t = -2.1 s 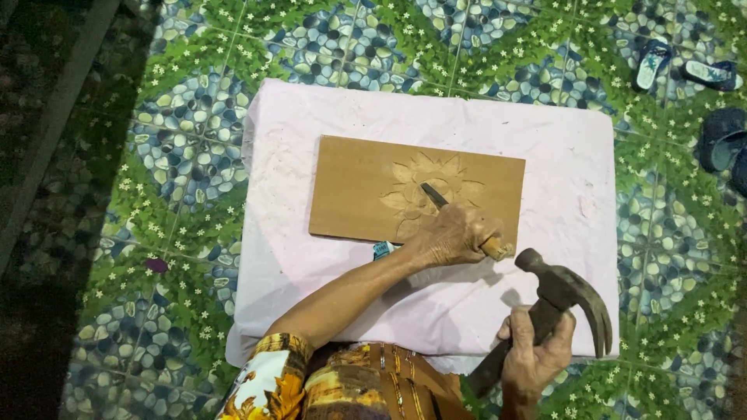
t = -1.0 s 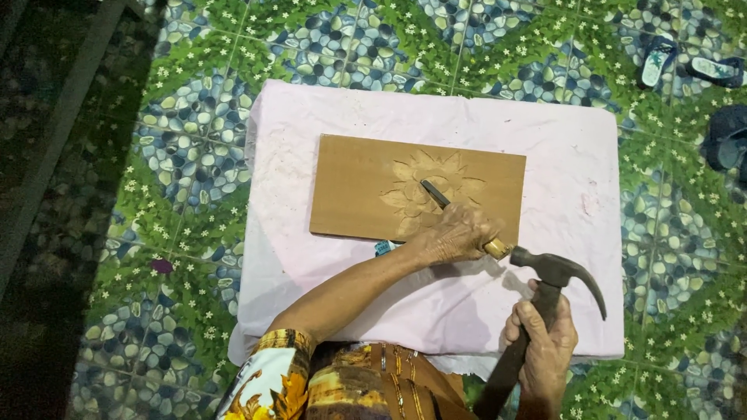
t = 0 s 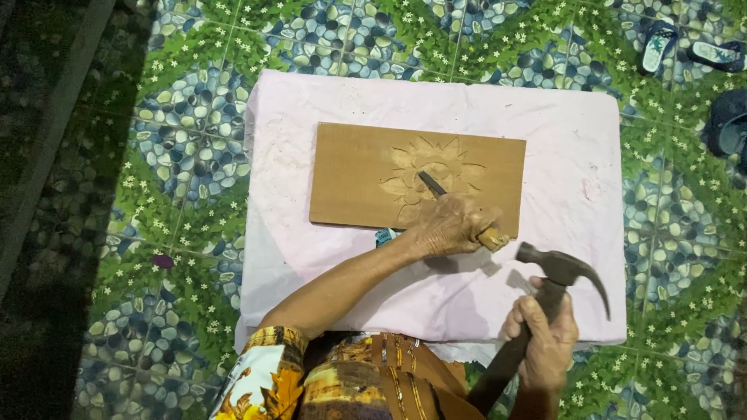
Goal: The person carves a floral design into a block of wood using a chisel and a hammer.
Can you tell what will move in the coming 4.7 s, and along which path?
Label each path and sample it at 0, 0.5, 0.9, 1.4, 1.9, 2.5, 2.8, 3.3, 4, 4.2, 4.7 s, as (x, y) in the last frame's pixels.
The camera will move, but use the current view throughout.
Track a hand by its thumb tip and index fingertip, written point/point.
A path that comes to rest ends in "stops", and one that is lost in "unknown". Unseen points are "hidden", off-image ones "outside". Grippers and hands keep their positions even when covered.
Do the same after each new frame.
claw hammer with dark handle: (535, 315) (543, 316) (555, 294) (560, 271) (566, 265) (572, 260) (560, 252) (564, 250) (556, 253) stops
wood-handled chisel: (461, 210) (475, 204) (478, 192) (479, 187) (477, 184) (475, 183) (475, 180) (476, 176) (467, 179) (468, 178) (456, 175)
left hand: (494, 224)/(487, 225) (521, 227)/(501, 219) (507, 214)/(506, 202) (509, 204)/(516, 188) (509, 202)/(507, 189) (511, 202)/(504, 189) (497, 181)/(500, 186) (497, 179)/(505, 178) (497, 186)/(493, 182) (496, 186)/(497, 182) (483, 179)/(479, 178)
right hand: (528, 297)/(532, 282) (535, 294)/(543, 279) (553, 274)/(558, 257) (568, 240)/(568, 224) (573, 232)/(571, 215) (587, 220)/(579, 205) (565, 211)/(556, 198) (567, 208)/(564, 196) (557, 212)/(554, 198) (554, 212)/(551, 200) (563, 214)/(560, 201)

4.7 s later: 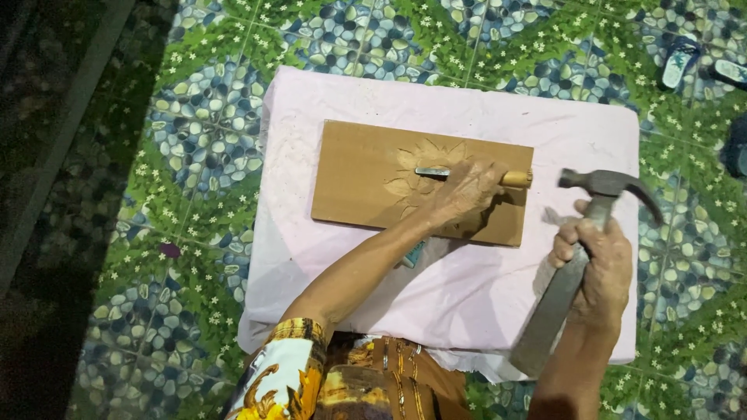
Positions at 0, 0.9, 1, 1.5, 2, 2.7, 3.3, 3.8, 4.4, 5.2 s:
claw hammer with dark handle: (577, 259) (574, 268) (564, 272) (567, 285) (518, 280) (516, 276) (516, 276) (516, 276) (525, 285) (507, 294)
wood-handled chisel: (473, 176) (484, 186) (481, 187) (477, 196) (372, 223) (312, 210) (297, 211) (306, 207) (410, 224) (366, 138)
crumpled white and teal sandpaper: (411, 255) (411, 255) (411, 255) (411, 255) (411, 255) (411, 231) (435, 157) (379, 236) (387, 297) (387, 297)
left hand: (499, 182)/(495, 181) (500, 191)/(513, 190) (505, 197)/(510, 194) (495, 206)/(501, 209) (397, 246)/(408, 236) (344, 219)/(346, 197) (329, 215)/(331, 192) (344, 211)/(341, 188) (453, 245)/(448, 226) (340, 125)/(366, 116)
right hand: (581, 219)/(579, 207) (580, 231)/(581, 216) (564, 237)/(564, 217) (565, 252)/(572, 250) (492, 256)/(511, 225) (398, 237)/(406, 227) (404, 175)/(403, 167) (367, 258)/(370, 242) (499, 266)/(526, 255) (509, 271)/(489, 271)

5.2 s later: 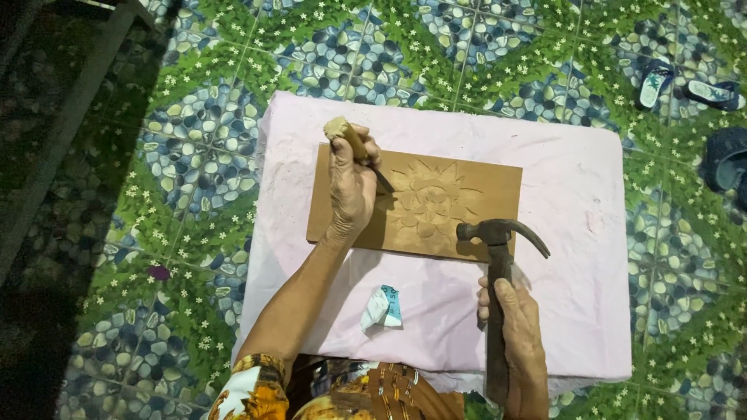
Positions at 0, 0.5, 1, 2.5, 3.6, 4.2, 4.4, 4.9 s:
claw hammer with dark handle: (500, 301) (509, 282) (594, 177) (575, 242) (556, 237) (556, 242) (551, 241) (560, 243)
wood-handled chisel: (362, 154) (387, 156) (438, 148) (459, 182) (448, 184) stops
left hand: (337, 142)/(361, 133) (378, 144)/(391, 133) (451, 160)/(455, 130) (493, 186)/(494, 173) (495, 190)/(477, 178) (496, 188)/(476, 181) stops
right hand: (501, 280)/(482, 280) (499, 270)/(492, 262) (571, 176)/(565, 166) (556, 225)/(554, 219) (540, 219)/(537, 214) (540, 226)/(536, 220) (538, 228)/(535, 223) (551, 231)/(546, 226)

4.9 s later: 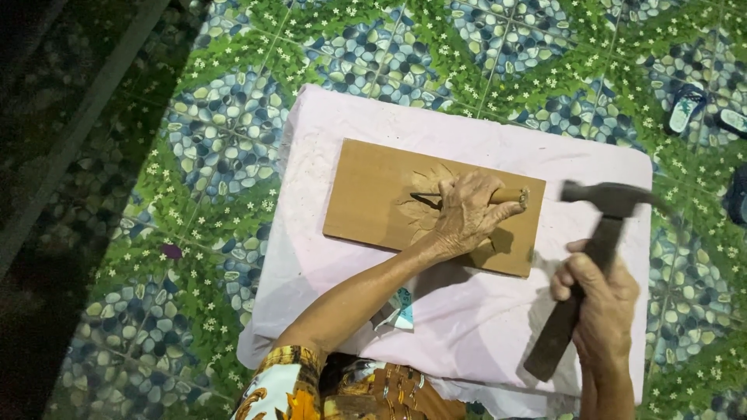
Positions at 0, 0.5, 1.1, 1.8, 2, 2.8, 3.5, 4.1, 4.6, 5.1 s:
claw hammer with dark handle: (587, 271) (575, 287) (571, 295) (565, 315) (537, 315) (543, 322) (544, 321) (534, 319) (557, 324) (545, 326)
wood-handled chisel: (470, 196) (474, 204) (470, 210) (465, 219) (463, 218) (464, 220) (463, 222) (459, 221) (460, 219) (461, 226)
left hand: (520, 207)/(500, 200) (524, 222)/(502, 212) (518, 230)/(495, 222) (504, 245)/(492, 234) (498, 247)/(486, 235) (496, 246)/(490, 233) (495, 250)/(491, 234) (491, 249)/(483, 237) (493, 252)/(483, 235) (496, 259)/(486, 242)
right hand: (575, 256)/(571, 251) (565, 267)/(561, 266) (555, 279)/(556, 279) (546, 300)/(549, 300) (520, 300)/(523, 300) (526, 306)/(526, 303) (527, 306)/(530, 305) (519, 301)/(522, 305) (544, 304)/(549, 305) (528, 308)/(531, 315)

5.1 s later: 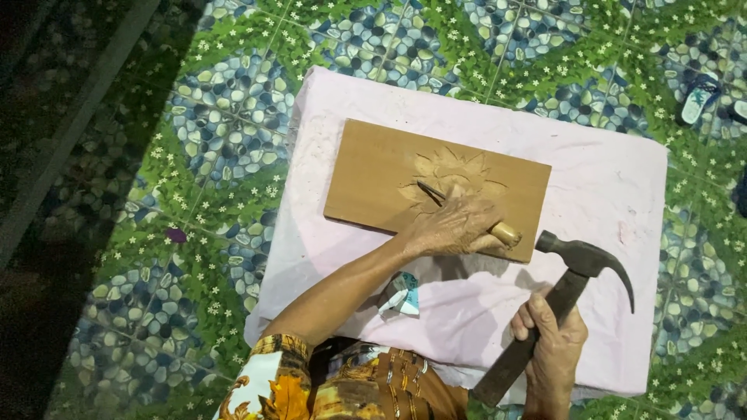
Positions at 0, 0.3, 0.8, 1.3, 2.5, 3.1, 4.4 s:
claw hammer with dark handle: (551, 313) (559, 307) (558, 307) (530, 304) (556, 314) (534, 313) (533, 324)
wood-handled chisel: (467, 212) (466, 214) (470, 212) (462, 208) (464, 213) (460, 215) (448, 215)
left hand: (502, 246)/(492, 228) (502, 249)/(493, 229) (504, 244)/(500, 231) (495, 240)/(492, 228) (497, 248)/(493, 230) (493, 250)/(487, 231) (486, 257)/(474, 232)
right hand: (534, 294)/(537, 301) (544, 289)/(548, 292) (540, 289)/(545, 295) (515, 283)/(516, 291) (540, 294)/(545, 296) (520, 295)/(523, 300) (521, 305)/(524, 305)

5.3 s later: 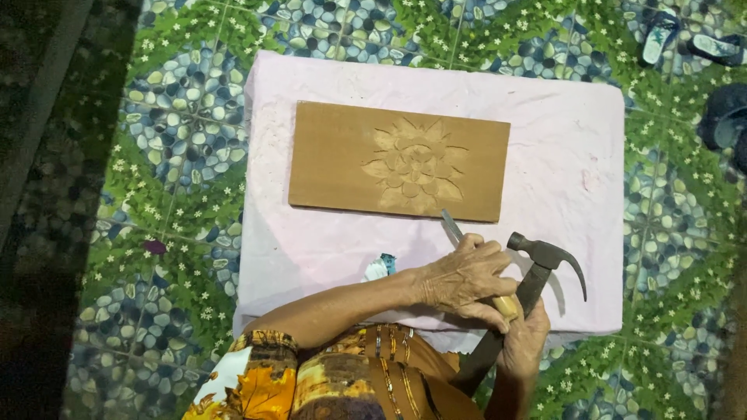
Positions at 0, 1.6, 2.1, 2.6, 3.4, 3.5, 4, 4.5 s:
claw hammer with dark handle: (519, 303) (548, 314) (533, 277) (523, 252) (500, 286) (500, 288) stops
wood-handled chisel: (479, 264) (606, 376) (551, 307) (528, 269) (514, 245) (510, 239) (498, 229) (494, 228)
left hand: (502, 335)/(503, 293) outside/(610, 409) (590, 339)/(582, 322) (551, 305)/(574, 282) (540, 280)/(542, 261) (537, 273)/(537, 253) (533, 259)/(525, 240) (529, 250)/(523, 238)
right hand: (508, 300)/(517, 278) (535, 301)/(536, 295) unknown

